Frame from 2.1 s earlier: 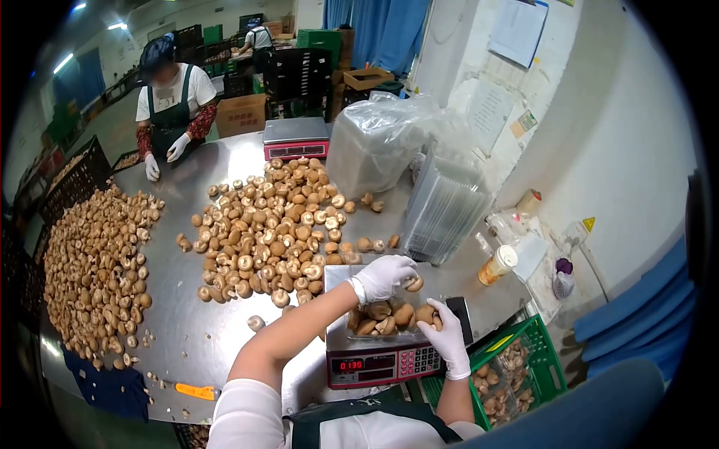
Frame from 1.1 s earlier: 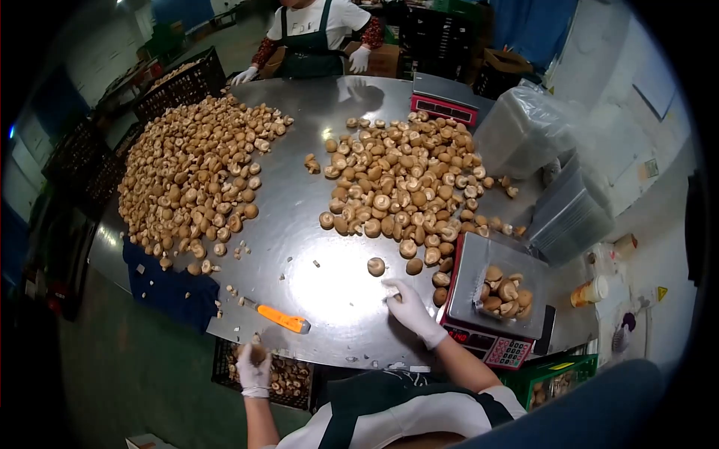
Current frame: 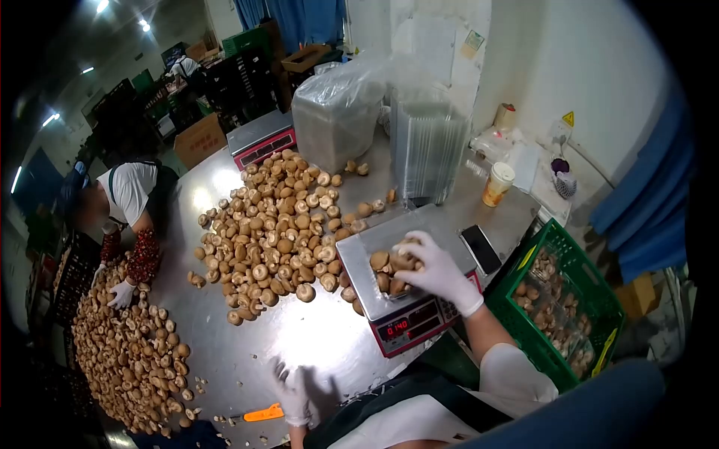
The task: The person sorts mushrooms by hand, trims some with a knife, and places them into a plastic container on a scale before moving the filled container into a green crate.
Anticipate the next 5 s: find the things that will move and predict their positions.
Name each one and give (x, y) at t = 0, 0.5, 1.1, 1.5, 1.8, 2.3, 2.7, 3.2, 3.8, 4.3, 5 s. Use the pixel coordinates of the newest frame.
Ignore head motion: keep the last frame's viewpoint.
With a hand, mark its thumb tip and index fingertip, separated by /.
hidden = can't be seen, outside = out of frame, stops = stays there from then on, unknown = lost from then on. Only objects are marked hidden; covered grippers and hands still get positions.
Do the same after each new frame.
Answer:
clear plastic clamshell container: (401, 267) (401, 267) (419, 260) (416, 258) (418, 256) (413, 264) (413, 266) (403, 271) (397, 277) (413, 320) (582, 283)
left hand: (297, 374)/(276, 359) (382, 281)/(373, 257) (413, 244)/(414, 232) (410, 246)/(412, 234) (421, 269)/(413, 246) (412, 276)/(412, 250) (402, 275)/(391, 249) (368, 298)/(368, 296) (371, 317)/(362, 306) (388, 329)/(371, 297) (425, 311)/(413, 284)
right hand: (395, 280)/(396, 254) (440, 247)/(438, 224) (443, 233)/(447, 217) (426, 270)/(427, 244) (430, 233)/(429, 220) (425, 251)/(418, 235) (427, 244)/(425, 226) (439, 235)/(431, 225) (440, 286)/(442, 280) (448, 286)/(452, 281) (578, 288)/(579, 289)

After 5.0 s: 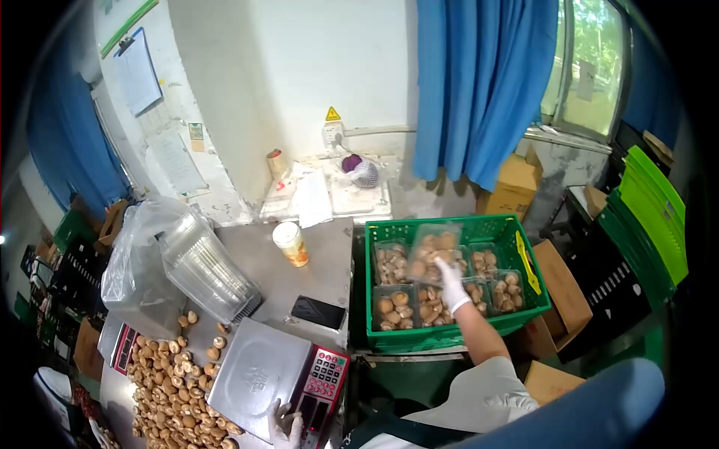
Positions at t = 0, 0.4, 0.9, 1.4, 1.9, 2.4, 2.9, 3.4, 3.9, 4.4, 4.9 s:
clear plastic clamshell container: hidden hidden hidden hidden (262, 350) (259, 381) (251, 388) stops
heap of brown mushrooms: (172, 391) (172, 391) (172, 391) (172, 391) (172, 391) (172, 391) (172, 391) (181, 416) (195, 418) (226, 448) outside
left hand: (297, 413)/(272, 399) (267, 422)/(243, 415) outside outside outside outside outside outside (153, 438)/(152, 429) outside/(178, 436) outside
right hand: (436, 260)/(440, 256) (431, 264)/(443, 261) (229, 248)/(225, 238) (202, 248)/(208, 250) (261, 374)/(255, 376) (257, 434)/(241, 429) (181, 413)/(180, 405) (143, 356)/(143, 344) (154, 389)/(156, 374) (181, 416)/(186, 411) outside/(197, 444)

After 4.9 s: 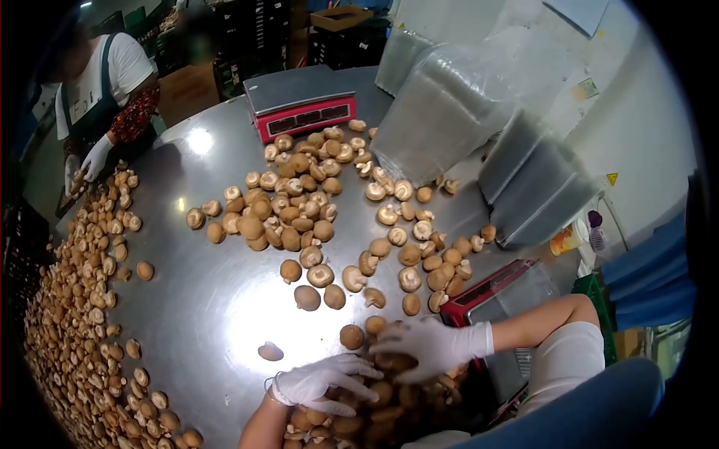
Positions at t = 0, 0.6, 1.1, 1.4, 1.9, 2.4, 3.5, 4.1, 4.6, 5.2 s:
heap of brown mushrooms: (376, 404) (399, 365) (384, 368) (364, 386) (354, 360) stops
handful of brown mushrooms: hidden hidden hidden hidden hidden hidden hidden hidden (424, 447) (407, 443)
left hand: (353, 413)/(373, 396) (387, 259)/(384, 231) (365, 329)/(372, 311) (331, 364)/(338, 342) (371, 246)/(372, 222) (401, 230)/(394, 216) outside outside outside outside
right hand: (402, 383)/(374, 350) (464, 230)/(475, 232) (403, 292)/(394, 293) (401, 386)/(368, 347) (436, 180)/(441, 175) (416, 216)/(409, 209) (506, 443)/(488, 433) (464, 437)/(456, 428) outside/(420, 444) outside/(406, 447)

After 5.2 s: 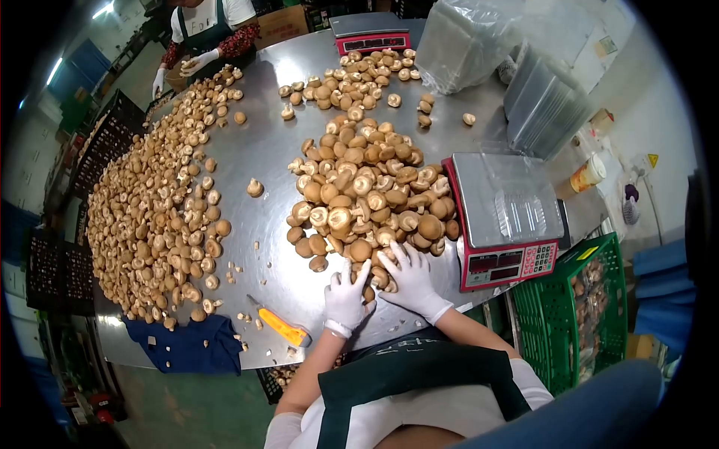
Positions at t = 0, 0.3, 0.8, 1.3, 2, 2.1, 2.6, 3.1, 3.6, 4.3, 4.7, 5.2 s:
handful of brown mushrooms: (385, 267) (400, 279) (400, 271) (526, 209) (519, 206) stops
handful of brown mushrooms: (362, 283) (370, 299) (363, 296) (339, 286) (506, 214) (508, 218) (497, 219) (497, 219) hidden hidden hidden hidden
small bunch of mushrooms: hidden hidden hidden hidden hidden hidden (531, 221) (525, 220) (513, 263) (475, 301) (371, 343) (288, 407)
left hand: (372, 303)/(366, 265) (375, 310)/(376, 278) (376, 309)/(371, 279) (365, 292)/(347, 268) (536, 231)/(546, 193) (536, 231)/(544, 190) (452, 251)/(442, 224) (420, 283)/(409, 263) (499, 282)/(490, 248) (473, 283)/(478, 277) (357, 328)/(368, 324) (269, 405)/(275, 399)
right hand: (384, 293)/(380, 258) (393, 305)/(377, 288) (395, 283)/(389, 267) (541, 196)/(532, 181) (556, 200)/(554, 189) (556, 204)/(555, 193) (552, 210)/(551, 207) (528, 230)/(532, 215) (524, 265)/(523, 251) (515, 243)/(510, 230) (450, 315)/(441, 299) (444, 317)/(437, 307)

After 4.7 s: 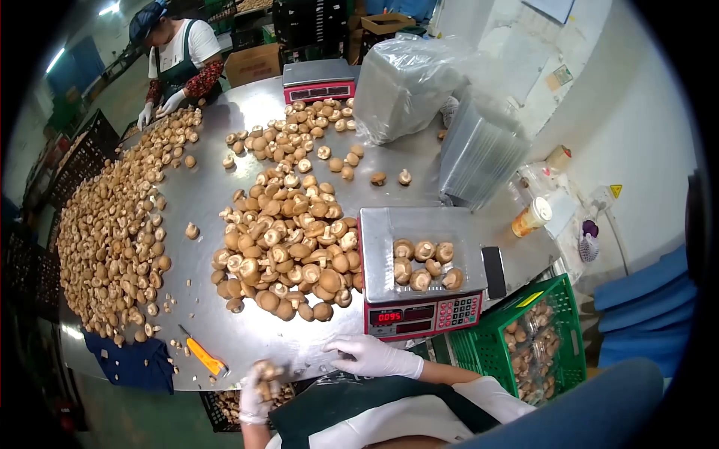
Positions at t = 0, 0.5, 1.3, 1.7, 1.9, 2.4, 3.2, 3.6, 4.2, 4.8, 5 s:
small bunch of mushrooms: (266, 379) (218, 431) hidden hidden hidden hidden hidden hidden hidden hidden hidden
handful of brown mushrooms: hidden hidden hidden hidden hidden (282, 310) (268, 319) (273, 334) (288, 344) (267, 348) (241, 359)
handful of brown mushrooms: hidden hidden hidden hidden hidden (308, 314) (311, 329) (320, 318) (333, 318) (325, 326) (308, 339)
left hand: (255, 365)/(267, 363) (201, 427)/(207, 422) (180, 412)/(185, 411) (182, 419)/(182, 418) (202, 373)/(189, 365) (290, 324)/(278, 303) (277, 325)/(265, 312) (248, 326)/(269, 318) (254, 336)/(281, 321) (234, 343)/(251, 325) (207, 356)/(228, 342)
right hand: (333, 364)/(326, 349) (329, 365)/(325, 356) (352, 326)/(338, 323) (272, 374)/(256, 360) (295, 320)/(286, 298) (311, 339)/(301, 308) (310, 346)/(298, 329) (331, 301)/(316, 302) (352, 297)/(321, 300) (343, 304)/(310, 314) (315, 317)/(293, 332)

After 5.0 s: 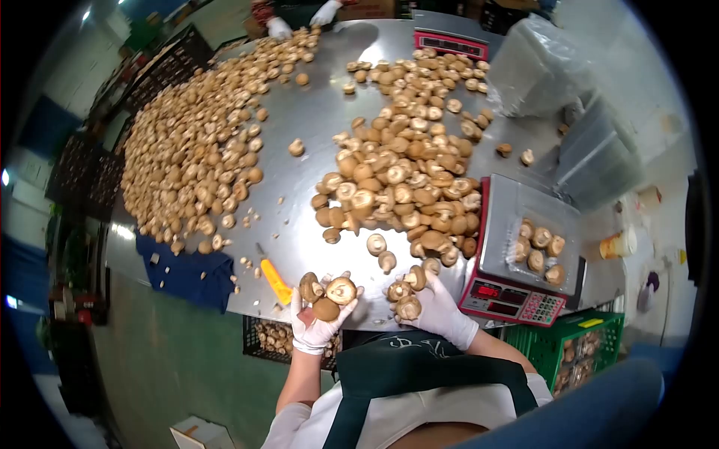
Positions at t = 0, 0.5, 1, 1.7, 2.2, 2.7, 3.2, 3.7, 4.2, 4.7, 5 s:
clear plastic clamshell container: (540, 248) (540, 248) (540, 248) (540, 248) (540, 248) (540, 248) (540, 248) (540, 248) (531, 248) (520, 250) (515, 253)
handful of brown mushrooms: (327, 296) (259, 324) (371, 273) (540, 252) (531, 250) (531, 250) (531, 250) hidden hidden hidden hidden
handful of brown mushrooms: (409, 292) (326, 314) (390, 313) (568, 258) (556, 256) (556, 256) (556, 256) hidden hidden hidden hidden
round brown mushroom: hidden hidden hidden hidden hidden (381, 256) (390, 266) (526, 235) (539, 235) hidden hidden
left hand: (291, 286)/(322, 276) (229, 323)/(251, 306) (348, 262)/(377, 256) (534, 273)/(553, 246) (422, 249)/(420, 221) (393, 259)/(387, 242) (390, 267)/(385, 232) (460, 290)/(455, 257) (471, 261)/(466, 238) (493, 251)/(495, 253) (490, 267)/(489, 262)
right hand: (424, 271)/(395, 281) (327, 291)/(306, 308) (385, 325)/(378, 296) (559, 281)/(567, 251) (583, 287)/(590, 266) (555, 283)/(560, 265) (474, 301)/(470, 285) (525, 249)/(535, 225) (593, 221)/(593, 211) (565, 271)/(566, 255) (548, 288)/(549, 280)

